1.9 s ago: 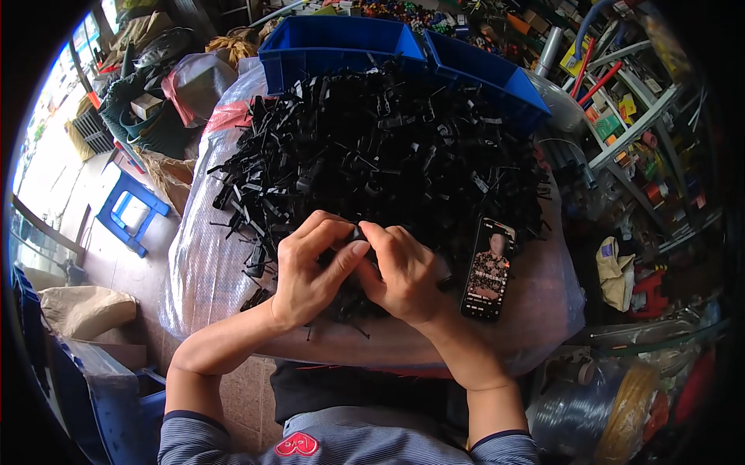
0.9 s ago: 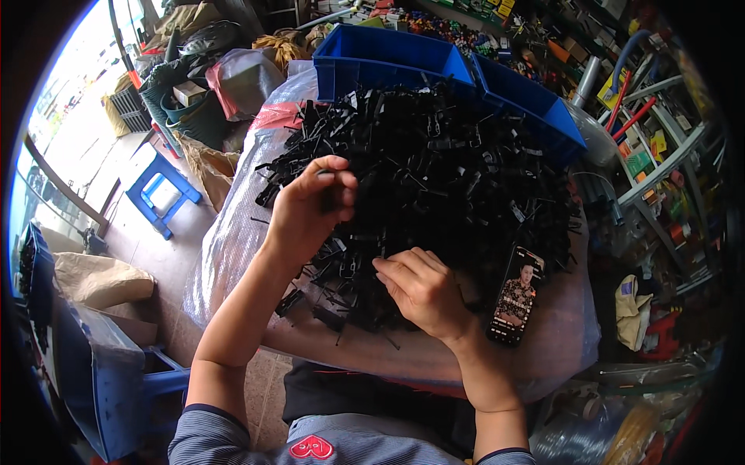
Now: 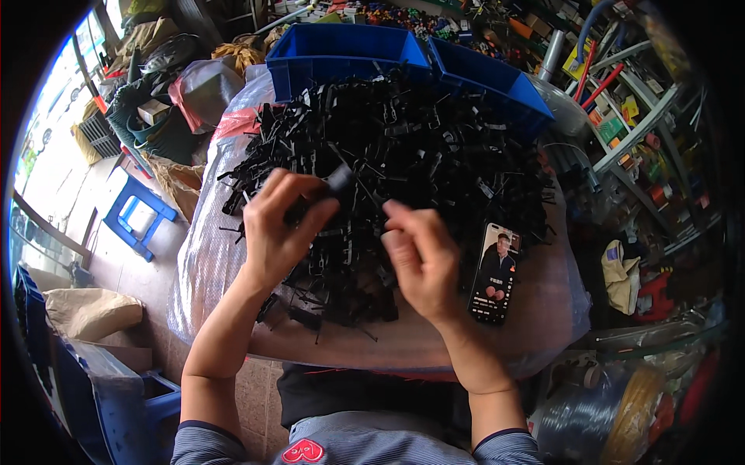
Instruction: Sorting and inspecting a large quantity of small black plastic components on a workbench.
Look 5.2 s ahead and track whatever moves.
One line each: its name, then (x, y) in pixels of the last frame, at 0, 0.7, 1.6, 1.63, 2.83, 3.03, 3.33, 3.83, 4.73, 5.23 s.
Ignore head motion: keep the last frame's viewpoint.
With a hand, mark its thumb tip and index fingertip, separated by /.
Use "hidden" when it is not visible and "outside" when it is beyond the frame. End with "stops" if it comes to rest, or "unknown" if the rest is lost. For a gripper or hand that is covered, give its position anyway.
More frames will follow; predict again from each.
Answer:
small black plastic clip: (333, 184) (353, 237) (374, 242) (375, 243) hidden hidden hidden hidden hidden hidden
small black plastic clip: hidden hidden hidden hidden (392, 227) (376, 217) (360, 233) (365, 248) (373, 239) (286, 195)
left hand: (337, 211)/(325, 192) (371, 251)/(366, 234) (376, 248)/(367, 242) (376, 249)/(367, 243) (382, 252)/(375, 232) (358, 225)/(355, 216) (372, 244)/(369, 235) (372, 254)/(370, 234) (380, 250)/(365, 232) (280, 172)/(287, 162)
right hand: (388, 236)/(392, 208) (388, 240)/(382, 220) (378, 253)/(377, 221) (379, 253)/(377, 222) (408, 227)/(413, 220) (392, 231)/(400, 213) (402, 233)/(398, 213) (392, 248)/(381, 238) (378, 245)/(379, 220) (335, 280)/(331, 261)

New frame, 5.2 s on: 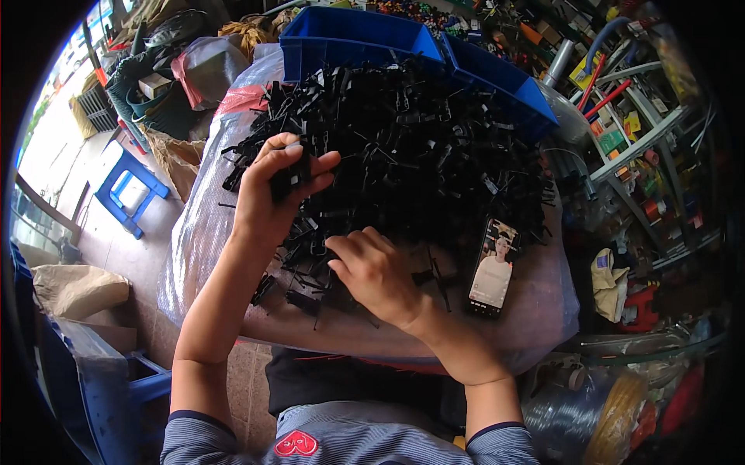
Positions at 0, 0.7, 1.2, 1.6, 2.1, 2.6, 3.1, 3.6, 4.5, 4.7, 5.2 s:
small black plastic clip: hidden (375, 219) (373, 225) (374, 232) (375, 219) (382, 227) (306, 89) hidden hidden hidden hidden
left hand: (289, 149)/(296, 139) (378, 238)/(381, 206) (385, 243)/(378, 221) (376, 241)/(379, 219) (360, 201)/(360, 203) (382, 239)/(369, 226) (312, 56)/(313, 61) (397, 176)/(424, 149) (338, 194)/(341, 190) (359, 213)/(362, 202) (346, 202)/(350, 187)
right hand: (334, 264)/(333, 244) (428, 222)/(439, 195) (403, 228)/(413, 205) (396, 227)/(386, 221) (369, 257)/(382, 201) (386, 239)/(389, 209) (445, 206)/(451, 187) (429, 209)/(431, 193) (423, 205)/(430, 187) (403, 214)/(404, 200) (391, 255)/(384, 235)

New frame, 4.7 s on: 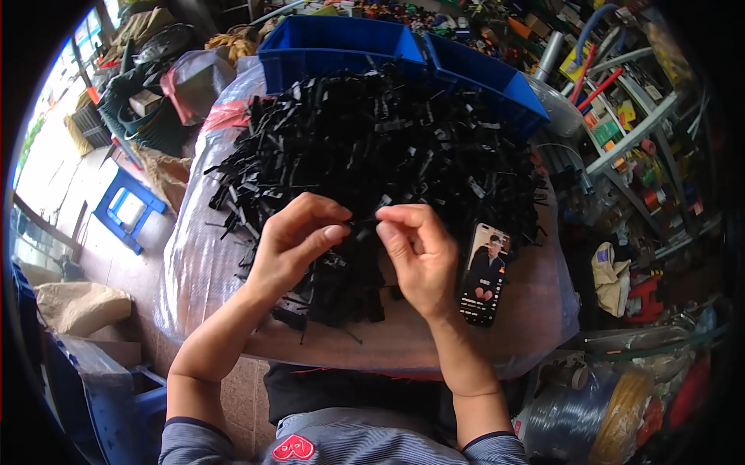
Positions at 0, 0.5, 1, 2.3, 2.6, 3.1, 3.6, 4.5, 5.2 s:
small black plastic clip: hidden (371, 263) (360, 238) (357, 226) (358, 241) (354, 258) (355, 247) (344, 235) hidden
left hand: (341, 229)/(344, 217) (329, 217)/(333, 202) (359, 254)/(371, 221) (341, 232)/(343, 229) (355, 255)/(354, 239) (352, 267)/(358, 245) (356, 253)/(349, 249) (343, 241)/(329, 229) (347, 244)/(351, 219)
right hand: (387, 227)/(388, 212) (379, 268)/(369, 250) (376, 240)/(379, 225) (401, 233)/(406, 205) (378, 247)/(374, 233) (370, 255)/(363, 249) (360, 264)/(359, 228) (360, 240)/(359, 203) (402, 225)/(401, 213)

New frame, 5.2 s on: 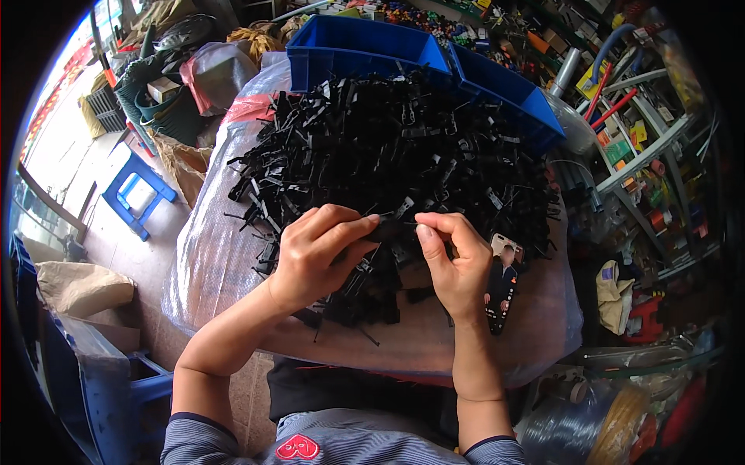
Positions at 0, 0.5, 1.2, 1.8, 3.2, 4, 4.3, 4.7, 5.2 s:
small black plastic clip: (384, 230) (378, 250) (377, 243) (319, 221) hidden hidden hidden hidden hidden
small black plastic clip: hidden hidden hidden hidden (375, 248) (377, 245) (367, 239) (302, 209) (307, 204)
left hand: (368, 244)/(375, 220) (374, 263)/(377, 242) (375, 248)/(369, 245) (323, 206)/(315, 195) (375, 258)/(378, 240) (378, 250)/(372, 247) (368, 242)/(360, 237) (300, 180)/(309, 173) (326, 195)/(325, 187)
right hand: (422, 229)/(422, 217) (392, 253)/(386, 240) (380, 256)/(385, 223) (427, 240)/(427, 212) (394, 252)/(394, 238) (382, 258)/(383, 227) (370, 254)/(374, 218) (365, 278)/(359, 268) (391, 289)/(375, 276)

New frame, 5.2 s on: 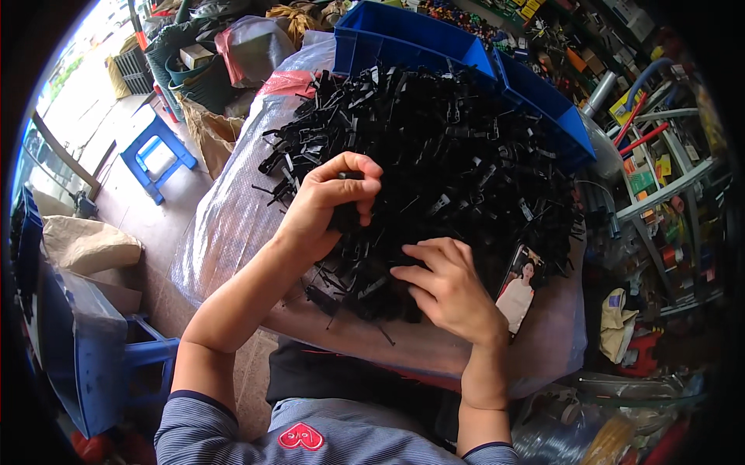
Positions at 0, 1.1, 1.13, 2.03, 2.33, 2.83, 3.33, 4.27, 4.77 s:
small black plastic clip: hidden (411, 257) (412, 256) (408, 234) (367, 187) hidden hidden hidden hidden
small black plastic clip: hidden hidden hidden hidden hidden hidden (427, 238) (415, 247) (415, 233)
left hand: (371, 180)/(369, 172) (409, 267)/(422, 246) (409, 266)/(421, 244) (416, 241)/(402, 237) (374, 186)/(368, 189) (373, 189)/(376, 195) (413, 250)/(408, 242) (404, 235)/(401, 235) (413, 242)/(403, 231)
right hand: (418, 285)/(405, 269) (430, 259)/(426, 253) (429, 259)/(425, 250) (413, 246)/(420, 220) (442, 258)/(467, 221) (453, 251)/(456, 249) (466, 239)/(474, 214) (408, 267)/(425, 227) (415, 244)/(423, 216)

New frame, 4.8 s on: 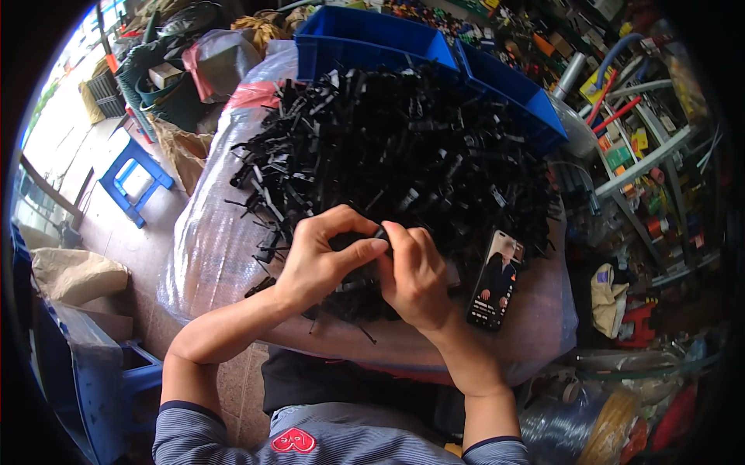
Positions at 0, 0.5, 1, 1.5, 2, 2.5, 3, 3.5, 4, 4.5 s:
small black plastic clip: hidden hidden hidden (378, 209) (401, 228) (397, 233) (405, 233) (393, 229) (329, 183) hidden
left hand: (379, 245)/(369, 235) outside (397, 177)/(409, 154) (377, 223)/(391, 190) (385, 242)/(405, 208) (385, 247)/(399, 216) (385, 233)/(383, 216) (393, 241)/(386, 238) (334, 166)/(323, 169) (394, 238)/(385, 225)
right hand: (383, 246)/(386, 218) (406, 243)/(411, 217) (483, 207)/(481, 195) (407, 234)/(406, 220) (431, 226)/(435, 209) (416, 246)/(424, 231) (395, 257)/(403, 221) (395, 240)/(401, 209) (424, 229)/(430, 202) (393, 243)/(407, 216)

